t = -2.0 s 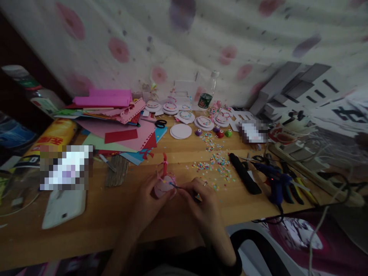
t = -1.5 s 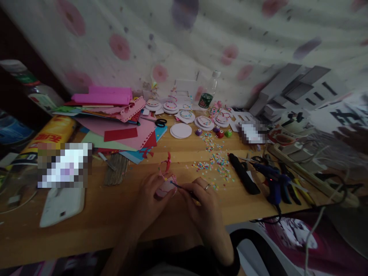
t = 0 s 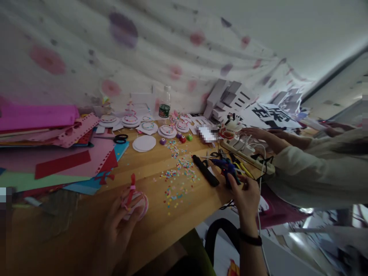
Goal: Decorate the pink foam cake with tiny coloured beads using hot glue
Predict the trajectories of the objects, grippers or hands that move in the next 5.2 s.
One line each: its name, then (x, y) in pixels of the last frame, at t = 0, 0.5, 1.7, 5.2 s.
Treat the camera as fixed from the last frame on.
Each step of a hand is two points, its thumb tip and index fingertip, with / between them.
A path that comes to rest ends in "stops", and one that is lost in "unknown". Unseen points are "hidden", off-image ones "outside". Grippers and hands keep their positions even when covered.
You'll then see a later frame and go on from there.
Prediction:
pink foam cake with red ribbon: (135, 205) (135, 205) (123, 201) (126, 199)
blue hot glue gun: (227, 167) (241, 168) (160, 208) (227, 169)
left hand: (139, 208)/(140, 206) (142, 210)/(133, 194) (128, 203)/(117, 185) (130, 203)/(114, 188)
right hand: (229, 174)/(234, 180) (231, 168)/(230, 171) (160, 210)/(163, 201) (202, 209)/(205, 209)

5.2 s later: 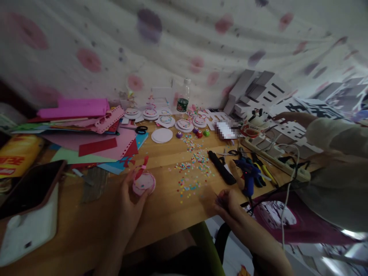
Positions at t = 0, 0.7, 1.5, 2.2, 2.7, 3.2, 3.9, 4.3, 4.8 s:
tweezers: (219, 199) (206, 195) (197, 179) (202, 173) (198, 179) (195, 179) (195, 181) (198, 179) (199, 174)
right hand: (215, 203)/(218, 204) (204, 196)/(206, 198) (194, 179)/(192, 180) (200, 174)/(200, 176) (195, 180)/(193, 181) (191, 179)/(192, 181) (190, 181)/(191, 183) (196, 180)/(196, 181) (195, 174)/(194, 176)

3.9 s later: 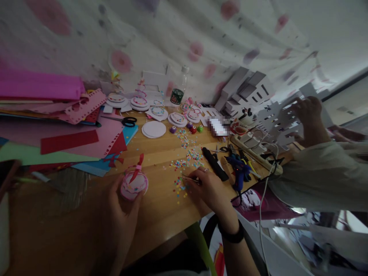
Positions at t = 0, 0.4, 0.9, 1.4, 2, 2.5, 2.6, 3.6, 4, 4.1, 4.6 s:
pink foam cake with red ribbon: (134, 183) (134, 183) (135, 184) (134, 184) (140, 188) stops
tweezers: (191, 179) (195, 177) (196, 172) (191, 170) (182, 177) (184, 189) (186, 195) (206, 187) stops
right hand: (187, 180)/(188, 181) (193, 178)/(192, 179) (192, 172)/(191, 174) (189, 170)/(187, 173) (184, 178)/(184, 184) (184, 193)/(186, 198) (186, 196)/(187, 201) (206, 190)/(207, 191) (205, 190)/(203, 192) (205, 190)/(203, 193) (210, 191)/(209, 196)

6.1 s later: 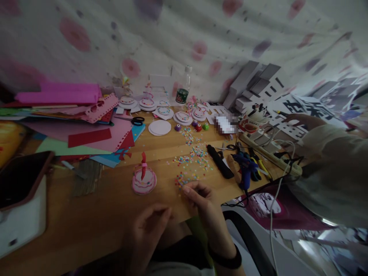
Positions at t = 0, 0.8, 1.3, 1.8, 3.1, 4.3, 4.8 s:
tweezers: (183, 187) (160, 184) (159, 183) (159, 183) (159, 182) (158, 185) (156, 184)
left hand: (169, 206)/(166, 208) (147, 187)/(134, 177) (147, 186)/(135, 176) (145, 186)/(135, 177) (147, 187)/(137, 176) stops
right hand: (183, 186)/(183, 193) (161, 185)/(163, 190) (159, 185)/(162, 189) (160, 184)/(161, 189) (159, 184)/(161, 187) stops

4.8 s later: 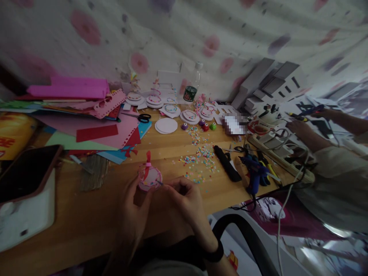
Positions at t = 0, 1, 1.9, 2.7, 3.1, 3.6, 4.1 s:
tweezers: (163, 184) (164, 183) (167, 186) (170, 180) (173, 190) (164, 226) (174, 210)
left hand: (153, 186)/(145, 175) (154, 187)/(144, 174) (152, 185)/(147, 177) (148, 184)/(143, 175) (139, 191)/(128, 178) (152, 226)/(149, 221) (154, 183)/(152, 184)
right hand: (163, 186)/(164, 189) (165, 186)/(165, 189) (167, 187)/(166, 191) (171, 183)/(170, 187) (174, 195)/(176, 201) (166, 227)/(168, 229) (177, 211)/(177, 216)

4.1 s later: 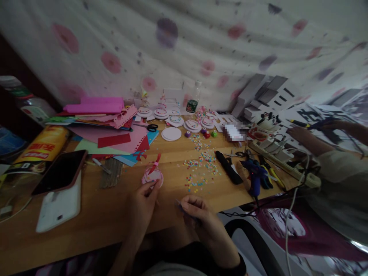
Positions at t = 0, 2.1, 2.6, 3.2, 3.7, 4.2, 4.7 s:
pink foam cake with red ribbon: (152, 178) (152, 178) (152, 178) (154, 180) (158, 177) (159, 175) (160, 174)
blue hot glue gun: (254, 169) (254, 169) (255, 170) (305, 178) (196, 188) (189, 191) (188, 191)
right hand: (181, 202)/(182, 210) (300, 204)/(278, 216) (247, 171)/(251, 177) (281, 175)/(274, 174) (189, 195)/(188, 190) (189, 194)/(188, 191) (186, 195)/(184, 197)

